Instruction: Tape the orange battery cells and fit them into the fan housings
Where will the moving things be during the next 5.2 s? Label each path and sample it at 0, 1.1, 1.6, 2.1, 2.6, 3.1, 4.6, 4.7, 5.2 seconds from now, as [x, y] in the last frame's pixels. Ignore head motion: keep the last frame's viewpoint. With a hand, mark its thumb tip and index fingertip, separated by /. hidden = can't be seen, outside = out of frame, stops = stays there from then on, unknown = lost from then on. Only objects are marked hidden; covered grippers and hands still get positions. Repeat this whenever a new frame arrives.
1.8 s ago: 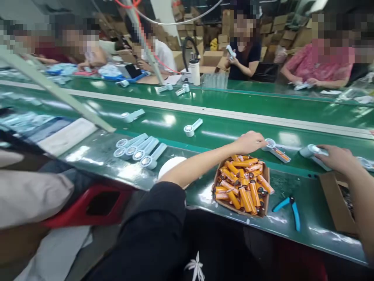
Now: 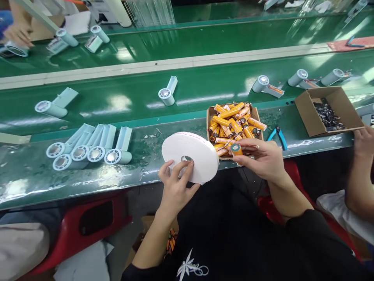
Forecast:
white tape roll: [190, 158] [223, 201] [174, 155] [174, 155] [174, 155] [174, 155] [175, 152] [173, 151] [185, 148]
light blue fan housing: [168, 91] [168, 91] [168, 91] [190, 89] [198, 91] [202, 89] [207, 87] [203, 86] [206, 93]
orange battery cell: [237, 152] [294, 126] [269, 138] [231, 92] [197, 75] [205, 80] hidden hidden [216, 96]
left hand: [193, 176]/[194, 164] [217, 212]/[220, 196] [193, 107]/[186, 96] [190, 100]/[194, 98] [196, 99]/[202, 99] [204, 93]/[205, 94] [178, 175]/[177, 154] [177, 175]/[176, 154] [193, 170]/[184, 157]
right hand: [231, 159]/[231, 145] [292, 130]/[291, 118] [273, 140]/[276, 127] [239, 106]/[243, 81] [206, 84]/[202, 77] [212, 91]/[209, 86] [210, 93]/[214, 92] [207, 96]/[210, 95] [211, 205]/[219, 206]

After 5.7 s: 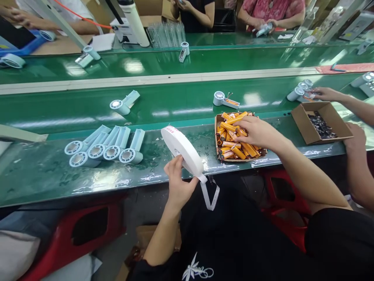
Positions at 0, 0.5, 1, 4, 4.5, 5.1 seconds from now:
white tape roll: [195, 149] [194, 149] [210, 152] [186, 144] stops
light blue fan housing: [124, 102] [124, 102] [124, 102] [201, 99] [217, 102] [219, 102]
orange battery cell: [241, 131] [245, 135] [247, 149] [295, 119] [223, 98] [225, 105]
right hand: [233, 134]/[231, 127] [254, 124]/[249, 121] [247, 135]/[244, 137] [293, 124]/[300, 112] [218, 102]/[219, 92] [223, 109]/[222, 102]

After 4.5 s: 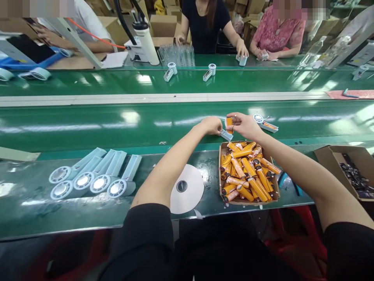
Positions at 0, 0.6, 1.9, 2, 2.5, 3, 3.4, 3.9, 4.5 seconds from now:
white tape roll: [183, 187] [183, 187] [191, 189] [202, 188] [170, 200] [200, 199] [213, 201] [207, 202] [204, 240]
light blue fan housing: [224, 133] [226, 132] [257, 143] stops
orange battery cell: [230, 125] [230, 130] [261, 137] stops
orange battery cell: hidden hidden hidden hidden hidden [259, 158] [252, 193] [243, 203] [287, 214]
left hand: [218, 135]/[218, 134] [225, 125]/[225, 124] [186, 215]/[186, 191] [197, 208]/[192, 188] [181, 214]/[167, 198] [197, 210]/[197, 198] [203, 211]/[210, 200] [192, 213]/[206, 204] [211, 252]/[210, 236]
right hand: [224, 129]/[225, 118] [228, 134]/[228, 126] [268, 212]/[257, 205] [241, 230]/[229, 199] [237, 187]/[229, 178] [253, 162]/[255, 139] [250, 200]/[262, 197] [241, 217]/[236, 187] [273, 220]/[283, 186]

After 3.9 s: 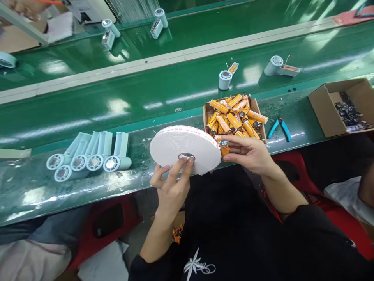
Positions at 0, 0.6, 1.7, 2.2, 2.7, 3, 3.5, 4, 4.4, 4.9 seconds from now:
white tape roll: [185, 151] [188, 181] [175, 156] [176, 155] [176, 155] [176, 155] [176, 155] [176, 155] [176, 155] [173, 158]
light blue fan housing: [118, 155] [118, 155] [118, 155] [116, 149] [180, 92] [194, 96] [196, 95] [198, 95] [195, 85] [197, 92]
orange battery cell: [225, 150] [260, 147] [269, 137] [264, 108] [256, 55] [197, 67] [195, 84] [198, 91] [208, 91] [208, 91]
left hand: [184, 171]/[192, 158] [208, 196]/[200, 182] [187, 178]/[179, 160] [129, 155]/[121, 150] [176, 107]/[178, 105] [190, 99]/[192, 100] [192, 87]/[195, 86] [193, 86]/[198, 83] [195, 97]/[190, 82] [184, 176]/[177, 162]
right hand: [223, 161]/[218, 138] [252, 157]/[265, 126] [276, 144]/[297, 130] unknown

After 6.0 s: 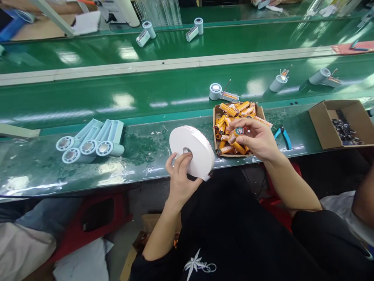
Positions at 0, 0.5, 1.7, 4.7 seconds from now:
white tape roll: [192, 151] [197, 152] [204, 151] [189, 151]
light blue fan housing: [110, 141] [110, 141] [110, 141] [195, 92]
orange battery cell: [235, 135] [229, 144] [240, 142] [228, 52]
left hand: [201, 170]/[192, 156] [194, 169]/[201, 157] [201, 171]/[211, 162] [189, 100]/[191, 98]
right hand: [233, 140]/[232, 129] [225, 144]/[227, 132] [234, 147]/[237, 139] [228, 72]/[231, 54]

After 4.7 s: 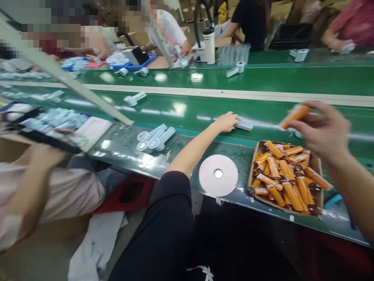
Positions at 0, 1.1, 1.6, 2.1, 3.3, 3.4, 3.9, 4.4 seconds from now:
white tape roll: [219, 175] [219, 175] [217, 178] [207, 175] [205, 171] [207, 172] [223, 179] [222, 177]
light blue fan housing: [241, 124] [244, 121] [252, 136] stops
orange battery cell: [295, 116] hidden [262, 142] stops
orange battery cell: hidden hidden hidden hidden [270, 148] [269, 147] [272, 185] [260, 193]
left hand: [232, 127]/[234, 126] [243, 117]/[243, 119] [232, 177]/[238, 160] [211, 199]/[208, 179] [213, 187]/[207, 172] [214, 188]/[208, 174] [218, 196]/[224, 185] [212, 192]/[226, 184]
right hand: [283, 120]/[290, 104] [243, 124]/[245, 125] unknown

